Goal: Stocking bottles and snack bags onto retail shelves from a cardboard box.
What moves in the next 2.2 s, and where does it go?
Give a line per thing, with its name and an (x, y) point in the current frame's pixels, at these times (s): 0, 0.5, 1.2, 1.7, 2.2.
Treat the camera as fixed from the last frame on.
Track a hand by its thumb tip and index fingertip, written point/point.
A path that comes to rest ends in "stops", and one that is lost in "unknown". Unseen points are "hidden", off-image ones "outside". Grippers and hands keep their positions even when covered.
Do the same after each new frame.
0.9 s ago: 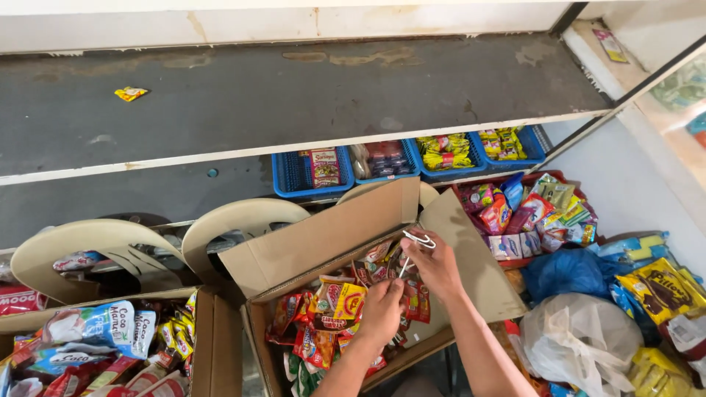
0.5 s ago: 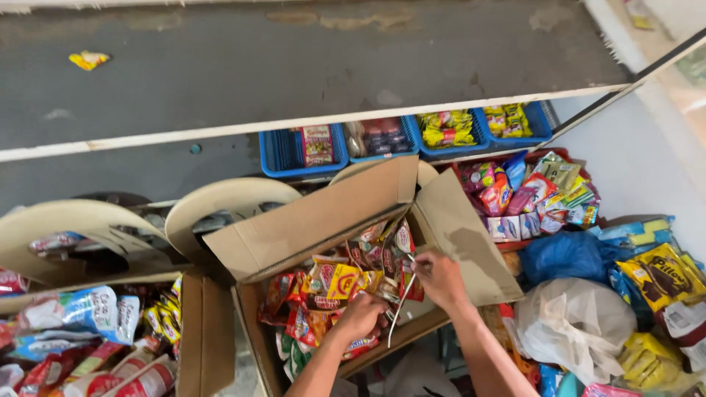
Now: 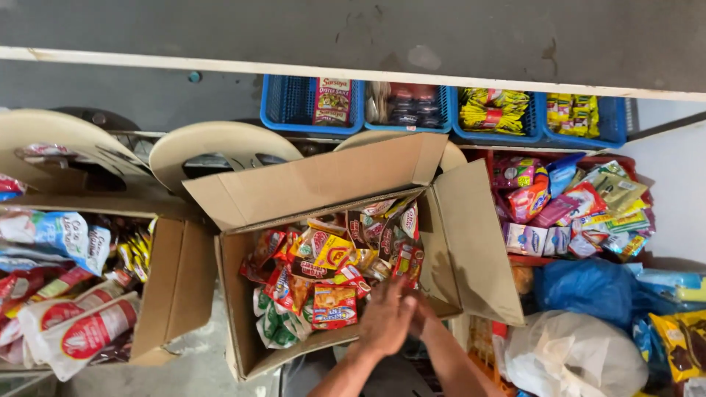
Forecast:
brown Prawn Crackers bag: (383, 234) (383, 234) (392, 227) (424, 245) (448, 211)
left hand: (408, 299)/(397, 279) (358, 286)/(345, 269) (392, 245)/(387, 244) (419, 268)/(420, 265) (420, 224)/(406, 177)
right hand: (400, 289)/(389, 291) (394, 262)/(372, 271) (403, 252)/(398, 240) (406, 271)/(406, 234) (427, 269)/(430, 249)

